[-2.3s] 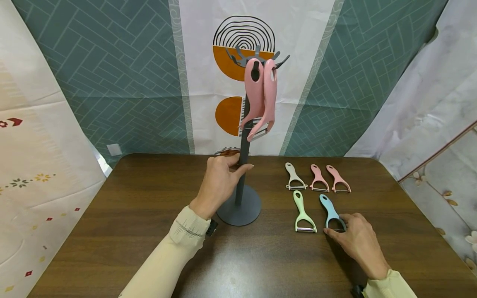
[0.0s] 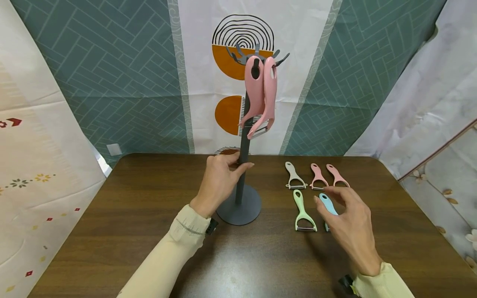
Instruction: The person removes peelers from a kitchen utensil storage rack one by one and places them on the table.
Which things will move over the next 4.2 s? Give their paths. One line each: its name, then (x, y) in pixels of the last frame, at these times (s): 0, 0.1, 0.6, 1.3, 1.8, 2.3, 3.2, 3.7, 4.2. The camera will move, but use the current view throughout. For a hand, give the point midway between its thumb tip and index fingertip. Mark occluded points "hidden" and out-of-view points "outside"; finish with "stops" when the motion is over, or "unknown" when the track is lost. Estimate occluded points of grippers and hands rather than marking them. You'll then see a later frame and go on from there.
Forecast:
right hand: (317, 195) (316, 193) (313, 182) (308, 172) (304, 168) (299, 162) (293, 154) (287, 145) (282, 141)

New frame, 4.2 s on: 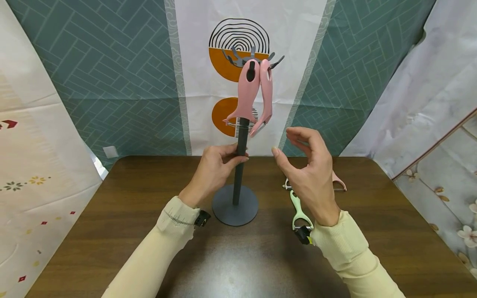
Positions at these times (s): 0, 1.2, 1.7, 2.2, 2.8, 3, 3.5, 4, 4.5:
right hand: (278, 141) (271, 130) (264, 125) (259, 123) (258, 122) (258, 122) (259, 121) stops

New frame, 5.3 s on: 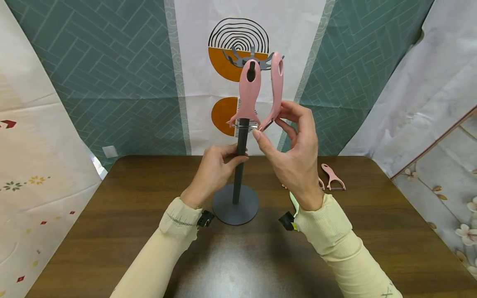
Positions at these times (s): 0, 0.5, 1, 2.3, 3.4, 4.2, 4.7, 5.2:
pink peeler: (277, 93) (284, 96) (287, 100) (298, 114) (307, 123) (313, 127) (318, 129) (321, 131)
right hand: (266, 119) (272, 121) (275, 124) (286, 134) (297, 142) (303, 146) (308, 148) (311, 149)

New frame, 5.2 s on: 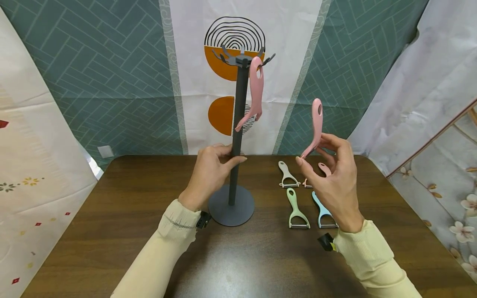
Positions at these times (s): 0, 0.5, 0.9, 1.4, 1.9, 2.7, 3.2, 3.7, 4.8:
pink peeler: (317, 131) (319, 133) (322, 135) (324, 139) (327, 142) (329, 147) (332, 149) (335, 152) (343, 158)
right hand: (307, 149) (310, 152) (312, 153) (315, 156) (317, 158) (321, 163) (324, 165) (327, 167) (334, 174)

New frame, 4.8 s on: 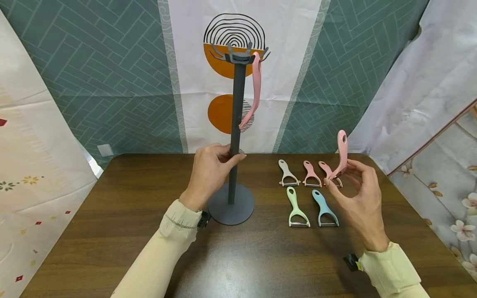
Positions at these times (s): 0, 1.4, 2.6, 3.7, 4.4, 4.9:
pink peeler: (343, 156) (347, 165) (352, 173) (355, 182) (354, 188) (353, 195)
right hand: (335, 173) (340, 180) (345, 188) (350, 196) (350, 202) (351, 208)

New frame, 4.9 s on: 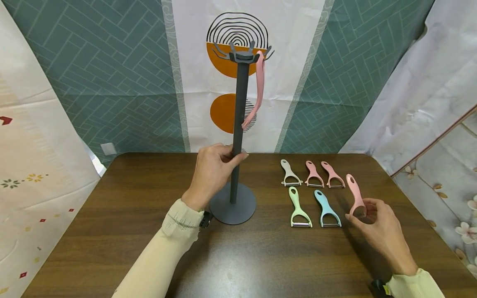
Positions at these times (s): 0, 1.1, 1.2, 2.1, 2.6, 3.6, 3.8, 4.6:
pink peeler: (356, 195) (355, 207) (355, 207) (354, 209) stops
right hand: (354, 209) (354, 219) (354, 219) (353, 220) (353, 220) (356, 215) (357, 211) (347, 197)

